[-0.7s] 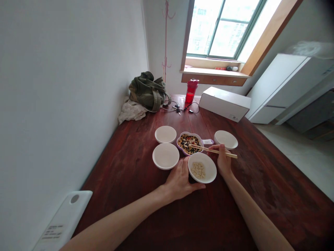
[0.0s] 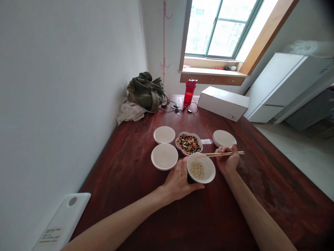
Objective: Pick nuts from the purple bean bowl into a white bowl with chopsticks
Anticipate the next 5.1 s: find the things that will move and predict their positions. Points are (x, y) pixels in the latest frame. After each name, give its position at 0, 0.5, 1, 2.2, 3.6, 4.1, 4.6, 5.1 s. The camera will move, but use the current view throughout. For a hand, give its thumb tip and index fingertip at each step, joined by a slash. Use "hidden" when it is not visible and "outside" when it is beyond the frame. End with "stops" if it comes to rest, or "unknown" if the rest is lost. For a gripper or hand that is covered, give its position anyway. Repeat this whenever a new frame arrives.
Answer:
pair of wooden chopsticks: (220, 154) (210, 151) (211, 152) (207, 150) (210, 151) (209, 152) (212, 151) (219, 152)
right hand: (237, 143)/(224, 154) (218, 145)/(207, 150) (220, 145)/(208, 150) (217, 144)/(206, 150) (218, 145)/(207, 151) (213, 146)/(206, 151) (222, 144)/(211, 149) (230, 141)/(223, 151)

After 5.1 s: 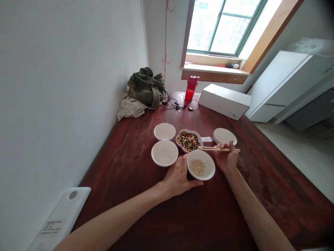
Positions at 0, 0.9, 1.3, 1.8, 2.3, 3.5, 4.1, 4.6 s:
pair of wooden chopsticks: (219, 149) (216, 146) (214, 146) (212, 147) (215, 147) (212, 147) (211, 148) (215, 147)
right hand: (231, 139)/(224, 149) (229, 142)/(214, 144) (226, 142)/(212, 145) (222, 142)/(209, 145) (227, 140)/(216, 145) (224, 142)/(210, 146) (219, 142)/(208, 147) (226, 140)/(217, 146)

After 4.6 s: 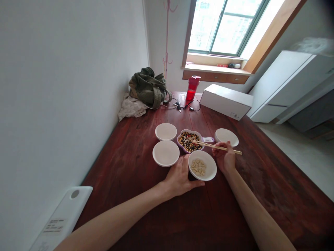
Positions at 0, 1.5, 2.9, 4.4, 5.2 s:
pair of wooden chopsticks: (217, 147) (217, 150) (220, 150) (223, 148) (225, 149)
right hand: (227, 140)/(218, 147) (224, 144)/(213, 149) (231, 145)/(215, 149) (240, 141)/(226, 148) (238, 143)/(221, 148)

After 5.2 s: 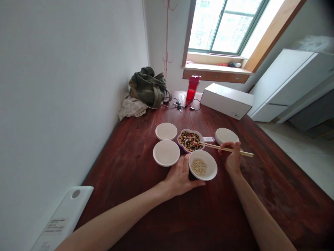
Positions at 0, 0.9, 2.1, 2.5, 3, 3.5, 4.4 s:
pair of wooden chopsticks: (226, 149) (219, 150) (224, 148) (227, 150) (221, 150) stops
right hand: (239, 143)/(222, 147) (227, 142)/(215, 147) (239, 141)/(227, 148) (245, 141)/(231, 150) (233, 143)/(217, 149) stops

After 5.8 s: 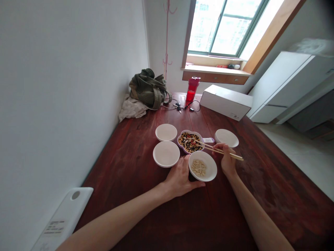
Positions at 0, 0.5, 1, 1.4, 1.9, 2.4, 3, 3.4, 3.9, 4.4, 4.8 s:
right hand: (225, 145)/(214, 149) (225, 146)/(214, 150) (236, 144)/(221, 148) (239, 143)/(228, 151) (225, 145)/(214, 147) (219, 146)/(210, 149) (232, 142)/(219, 146) (237, 142)/(227, 148) (239, 142)/(228, 150) (228, 144)/(215, 148) (226, 144)/(214, 147)

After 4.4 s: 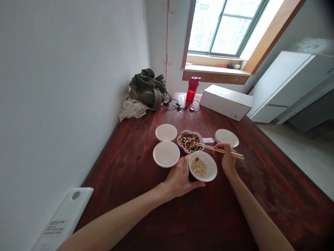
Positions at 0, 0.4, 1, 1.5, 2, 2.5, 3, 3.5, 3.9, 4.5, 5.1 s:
right hand: (228, 144)/(215, 148) (226, 144)/(215, 147) (222, 145)/(212, 148) (224, 145)/(213, 148) (234, 142)/(225, 149) (238, 142)/(223, 148) (232, 142)/(217, 149) (233, 141)/(216, 148) (230, 140)/(217, 150) (220, 141)/(214, 149) (230, 139)/(217, 149)

